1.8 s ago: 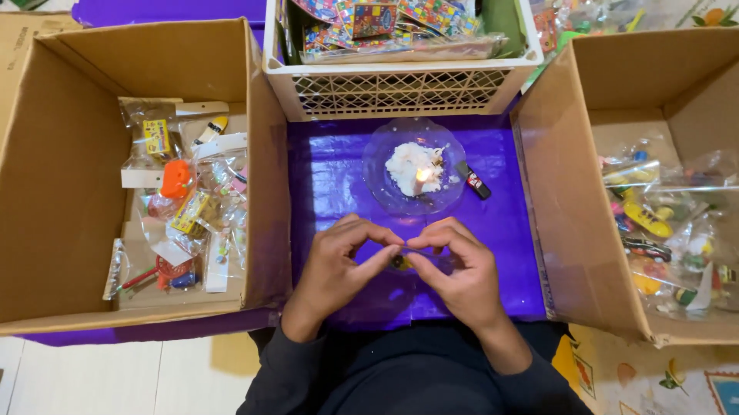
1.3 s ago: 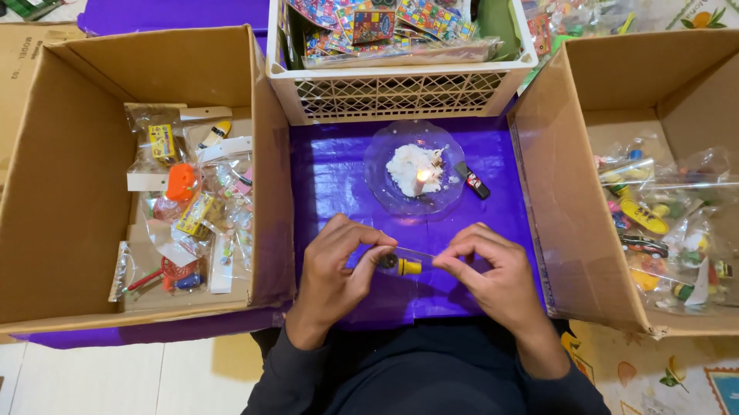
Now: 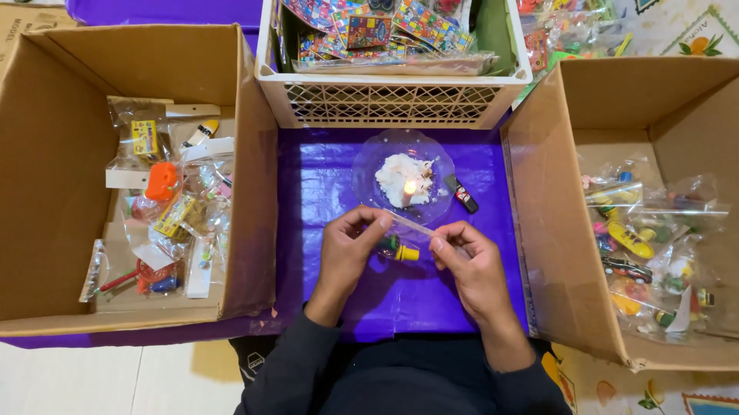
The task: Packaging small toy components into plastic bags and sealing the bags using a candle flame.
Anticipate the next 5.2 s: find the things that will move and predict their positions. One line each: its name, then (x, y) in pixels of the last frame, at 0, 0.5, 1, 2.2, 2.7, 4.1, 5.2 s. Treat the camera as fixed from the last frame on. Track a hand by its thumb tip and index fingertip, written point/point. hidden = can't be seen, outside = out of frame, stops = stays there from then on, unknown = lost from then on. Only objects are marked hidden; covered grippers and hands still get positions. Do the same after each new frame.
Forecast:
clear plastic bag with yellow, green and blue toy pieces: (402, 246) (396, 241) (385, 229) (398, 222) (414, 221) (428, 222) (383, 265)
left hand: (391, 219)/(391, 220) (375, 216)/(375, 214) (356, 210)/(356, 211) (367, 202)/(370, 211) (386, 196)/(386, 207) (402, 196)/(403, 204) (375, 249)/(373, 243)
right hand: (436, 239)/(435, 236) (435, 220)/(431, 217) (413, 200)/(415, 201) (426, 192)/(425, 198) (443, 191)/(442, 197) (463, 199)/(463, 203) (393, 261)/(394, 246)

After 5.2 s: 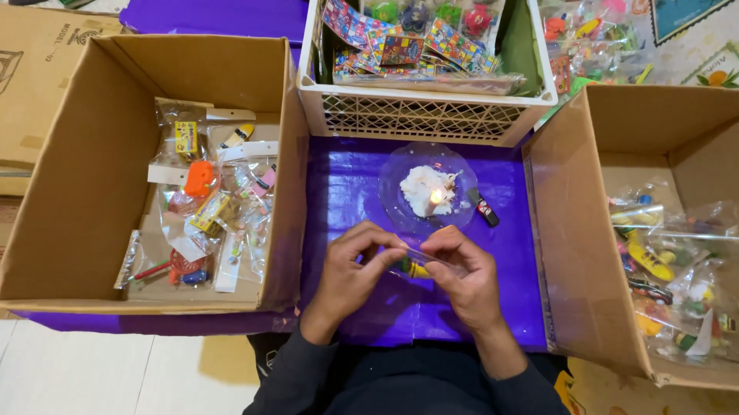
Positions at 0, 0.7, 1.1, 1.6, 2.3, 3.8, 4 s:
clear plastic bag with yellow, green and blue toy pieces: (413, 266) (408, 296) (410, 300) (412, 302) (410, 287) stops
left hand: (407, 250)/(405, 244) (412, 284)/(412, 280) (411, 281)/(413, 280) (409, 277)/(409, 282) (407, 272)/(408, 261) (399, 263)/(405, 250) (406, 272)/(407, 257)
right hand: (423, 263)/(424, 249) (411, 285)/(411, 285) (413, 294)/(417, 296) (412, 289)/(412, 288) (424, 280)/(429, 260) (428, 270)/(426, 263) (424, 273)/(423, 264)

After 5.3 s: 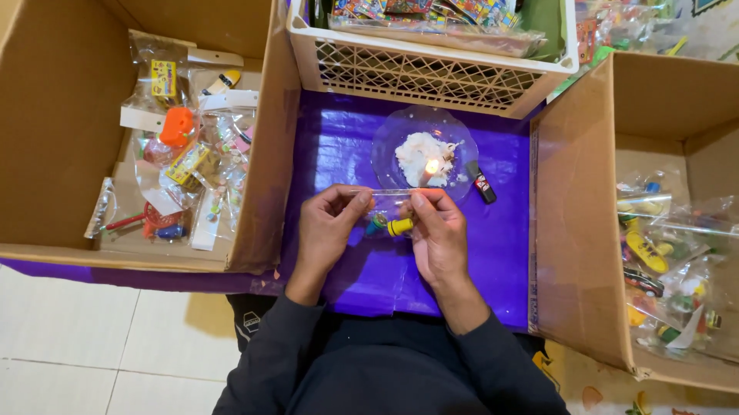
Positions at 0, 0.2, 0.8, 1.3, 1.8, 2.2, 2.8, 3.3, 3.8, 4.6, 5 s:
clear plastic bag with yellow, green and blue toy pieces: (390, 218) (396, 217) (390, 207) (388, 203) (400, 201) (411, 201) (429, 203) (446, 205) (457, 211) (437, 205) (421, 201)
left hand: (370, 194)/(371, 189) (376, 190)/(378, 185) (368, 178)/(366, 177) (362, 174)/(363, 176) (373, 174)/(373, 178) (382, 173)/(382, 180) (402, 170)/(400, 175) (428, 172)/(421, 170) (436, 180)/(426, 177) (418, 171)/(409, 167) (400, 167)/(391, 164)
right hand: (414, 195)/(415, 194) (423, 190)/(426, 193) (417, 177)/(424, 187) (415, 175)/(422, 187) (428, 173)/(432, 186) (440, 173)/(443, 185) (459, 176)/(461, 186) (477, 181)/(478, 192) (492, 189)/(491, 203) (471, 186)/(472, 194) (454, 179)/(456, 190)

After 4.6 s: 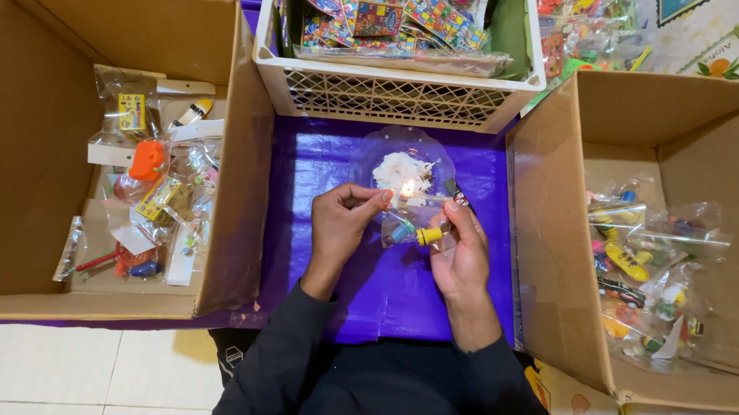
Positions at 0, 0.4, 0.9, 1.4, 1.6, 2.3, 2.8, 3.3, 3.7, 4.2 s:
clear plastic bag with yellow, green and blue toy pieces: (415, 226) (399, 223) (382, 245) (376, 270) (380, 273) (375, 279) (370, 278) stops
left hand: (393, 194)/(384, 190) (374, 191)/(366, 187) (357, 228)/(355, 207) (376, 261)/(375, 251) (378, 268)/(376, 250) (371, 261)/(371, 259) (370, 265)/(370, 259) (367, 267)/(366, 257) (367, 262)/(366, 255) (361, 260)/(362, 250)
right hand: (448, 205)/(449, 212) (431, 198)/(433, 209) (413, 215)/(415, 220) (385, 258)/(386, 253) (386, 256)/(387, 255) (379, 265)/(381, 265) (374, 267)/(376, 260) (370, 265)/(372, 262) stops

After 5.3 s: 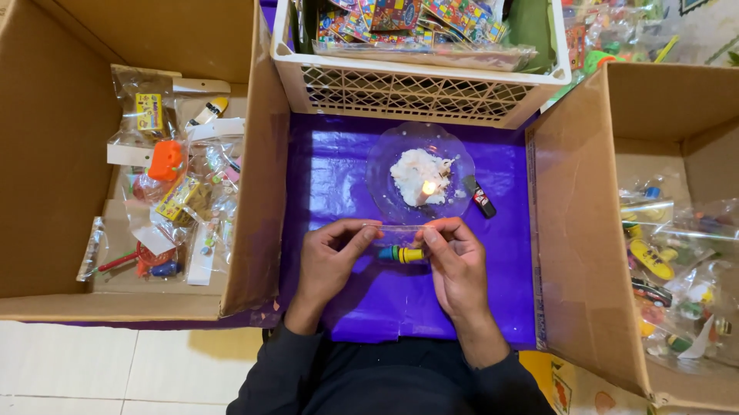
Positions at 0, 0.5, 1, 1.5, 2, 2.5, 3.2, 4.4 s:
clear plastic bag with yellow, green and blue toy pieces: (401, 248) (399, 239) (393, 232) (403, 225) (414, 220) (428, 218) (442, 220) (428, 220)
left hand: (375, 228)/(378, 222) (368, 219)/(368, 213) (361, 208)/(362, 211) (371, 199)/(370, 205) (382, 192)/(381, 198) (399, 186)/(397, 190) (417, 188)/(415, 192) (405, 183)/(403, 192)
right hand: (427, 230)/(429, 228) (427, 209)/(430, 212) (420, 199)/(429, 210) (429, 195)/(436, 203) (444, 192)/(449, 202) (461, 189)/(465, 198) (480, 198)/(483, 209) (466, 197)/(470, 207)

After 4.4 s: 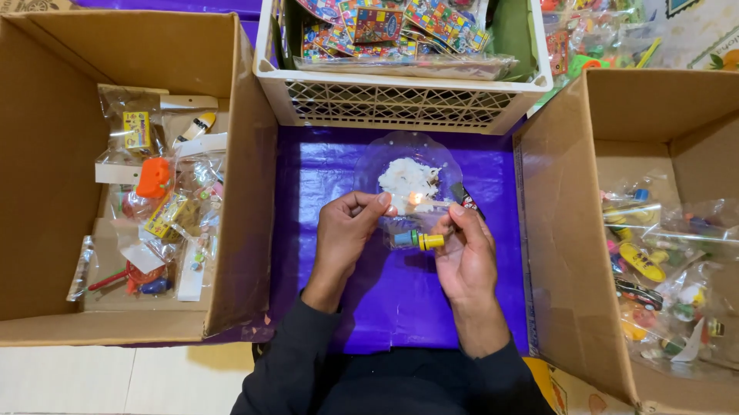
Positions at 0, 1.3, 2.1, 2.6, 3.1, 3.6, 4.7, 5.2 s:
clear plastic bag with yellow, green and blue toy pieces: (416, 232) (389, 288) (387, 288) (384, 281) (382, 281) (379, 283) (373, 288) (374, 299)
left hand: (390, 196)/(390, 204) (386, 274)/(385, 265) (387, 276)/(386, 269) (383, 275)/(383, 251) (380, 272)/(379, 268) (375, 273)/(370, 239) (362, 266)/(366, 247) (365, 271)/(370, 271)
right hand: (453, 208)/(457, 217) (390, 274)/(390, 273) (392, 275)/(396, 272) (399, 269)/(399, 270) (394, 271)/(398, 257) (406, 263)/(403, 270) (403, 267)/(400, 273) (401, 270)/(397, 278)

